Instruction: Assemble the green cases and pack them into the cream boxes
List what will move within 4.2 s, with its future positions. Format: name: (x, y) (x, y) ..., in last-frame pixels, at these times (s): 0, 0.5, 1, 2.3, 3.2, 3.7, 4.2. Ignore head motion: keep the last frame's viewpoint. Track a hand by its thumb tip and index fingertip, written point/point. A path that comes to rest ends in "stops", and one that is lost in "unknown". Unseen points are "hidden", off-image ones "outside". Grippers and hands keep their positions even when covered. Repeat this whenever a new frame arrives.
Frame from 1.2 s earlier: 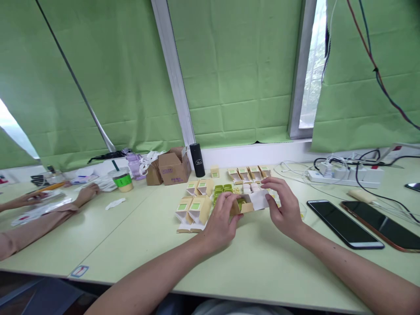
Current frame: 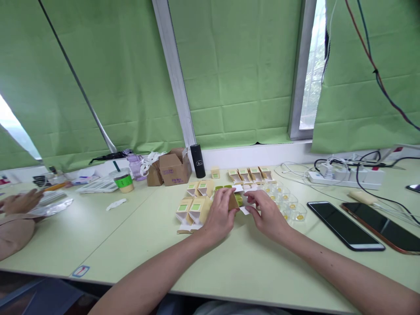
cream cardboard box: (234, 201) (238, 203) (236, 200) (221, 184) (230, 175) (239, 177) (238, 179)
green case with ring handle: (240, 200) (243, 201) (244, 198) (246, 215) stops
left hand: (234, 208)/(237, 189) (239, 210)/(244, 192) (236, 207)/(240, 189) (222, 186)/(214, 175) (224, 173)/(223, 174) (232, 184)/(231, 176) (238, 192)/(232, 178)
right hand: (250, 206)/(244, 197) (246, 201)/(245, 203) (249, 196)/(251, 200) (248, 209)/(247, 212) (237, 181)/(236, 179) (243, 179)/(243, 181) (241, 183)/(241, 182)

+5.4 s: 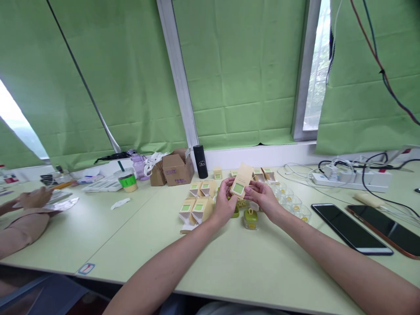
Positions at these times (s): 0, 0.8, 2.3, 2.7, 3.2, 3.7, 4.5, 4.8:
left hand: (241, 194)/(236, 180) (240, 199)/(237, 179) (231, 186)/(233, 181) (234, 186)/(233, 183) (240, 188)/(234, 182) stops
right hand: (244, 187)/(244, 183) (245, 185)/(245, 184) (248, 181)/(248, 184) (245, 183)/(249, 185) (246, 182)/(252, 182) (244, 185)/(247, 180) (248, 182)/(248, 179) (248, 182)/(250, 178)

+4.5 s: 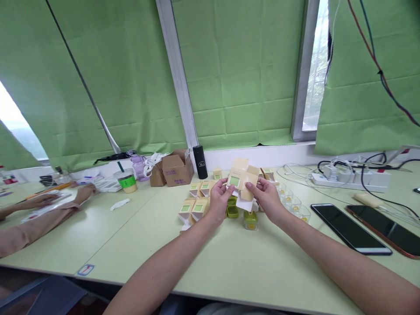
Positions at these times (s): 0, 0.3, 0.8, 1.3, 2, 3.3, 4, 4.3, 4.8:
cream cardboard box: (243, 182) (243, 176) (245, 186) (247, 180) (225, 173) stops
green case with ring handle: (250, 217) (250, 217) (250, 217) (250, 217) (250, 217) (250, 217) (252, 214) (250, 213) (242, 194)
clear plastic cover: (250, 226) (250, 226) (250, 226) (250, 226) (250, 226) (250, 226) (252, 223) (250, 221) (246, 199)
left hand: (237, 185)/(232, 180) (237, 187)/(232, 181) (229, 191)/(237, 191) (231, 186)/(235, 183) (223, 172)/(218, 168) (226, 175)/(224, 172) (254, 227)/(256, 210) (248, 221)/(253, 209) (241, 197)/(238, 190)
right hand: (247, 183)/(247, 179) (247, 182)/(249, 178) (250, 187)/(253, 176) (249, 184)/(254, 177) (253, 188)/(255, 183) (255, 190)/(255, 188) (256, 190)/(255, 189) (254, 193)/(253, 190) (249, 195)/(247, 193)

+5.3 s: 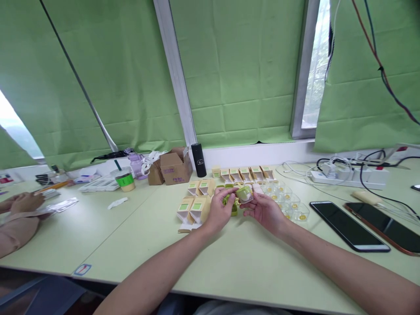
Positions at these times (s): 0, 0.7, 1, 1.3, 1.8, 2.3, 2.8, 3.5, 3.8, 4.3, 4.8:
green case with ring handle: (243, 192) (240, 195) (239, 195) (239, 197) (238, 198) (225, 186) (225, 188) (225, 187) (226, 187) (232, 192) (238, 194)
clear plastic cover: (245, 195) (245, 199) (245, 200) (245, 200) (246, 200) (244, 200) (287, 214) (309, 225) (315, 228) stops
white plastic insert: hidden hidden hidden hidden hidden (230, 187) (231, 188) (231, 188) (232, 188) (238, 194) (244, 195)
left hand: (235, 193)/(237, 189) (234, 191)/(235, 189) (236, 192)/(234, 191) (235, 192)/(233, 195) (232, 194)/(232, 198) (221, 182)/(218, 187) (223, 183)/(220, 188) (223, 186)/(221, 188) (225, 189)/(223, 190) (232, 195)/(232, 193) (233, 187)/(231, 200)
right hand: (251, 193)/(245, 195) (246, 199)/(245, 192) (243, 202)/(246, 189) (241, 206)/(244, 191) (240, 207)/(241, 193) (243, 205)/(244, 190) (293, 210)/(290, 212) (320, 230)/(314, 229) (312, 214)/(308, 207) (251, 201)/(237, 191) (246, 200)/(240, 189)

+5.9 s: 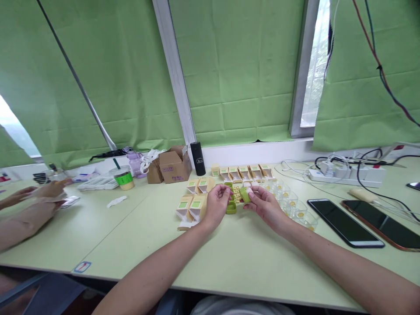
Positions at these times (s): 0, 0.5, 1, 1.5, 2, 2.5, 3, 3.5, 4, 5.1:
green case with ring handle: (245, 194) (241, 197) (239, 198) (238, 199) (237, 197) (238, 198) (240, 193) (234, 188) stops
white plastic insert: (249, 192) (247, 197) (245, 198) (245, 199) (243, 197) (247, 197) (257, 185) (258, 183) (260, 183) (263, 206)
left hand: (233, 188)/(231, 192) (241, 195)/(240, 191) (242, 197)/(244, 190) (241, 198)/(244, 191) (238, 197)/(243, 192) (246, 202)/(243, 191) (241, 199)/(238, 187) (234, 192)/(230, 182) stops
right hand: (249, 193)/(247, 190) (242, 201)/(247, 192) (245, 202)/(242, 191) (246, 203)/(241, 194) (245, 202)/(240, 193) (246, 199)/(244, 195) (259, 182)/(253, 186) (262, 179)/(255, 183) (257, 186)/(257, 178) (270, 204)/(265, 207)

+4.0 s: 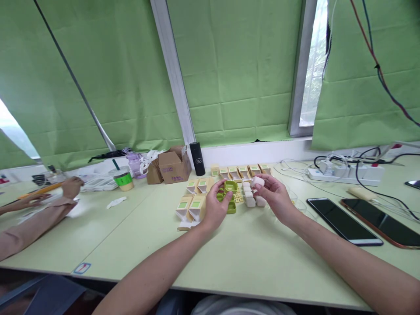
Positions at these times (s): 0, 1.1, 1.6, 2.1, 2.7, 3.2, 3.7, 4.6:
green case with ring handle: (230, 187) (232, 188) (233, 187) (232, 188) (237, 191) (242, 196) (242, 194) (245, 197)
white plastic insert: (258, 182) (262, 205) (263, 208) (263, 209) hidden hidden hidden hidden
left hand: (232, 191)/(227, 181) (232, 192)/(228, 181) (233, 192)/(229, 181) (233, 193)/(229, 182) (240, 198)/(233, 187) (246, 203)/(237, 195) (243, 199)/(235, 193) (239, 200)/(237, 192)
right hand: (255, 185)/(255, 178) (269, 204)/(264, 206) (268, 205)/(263, 206) (267, 198)/(261, 197) (244, 204)/(243, 188) stops

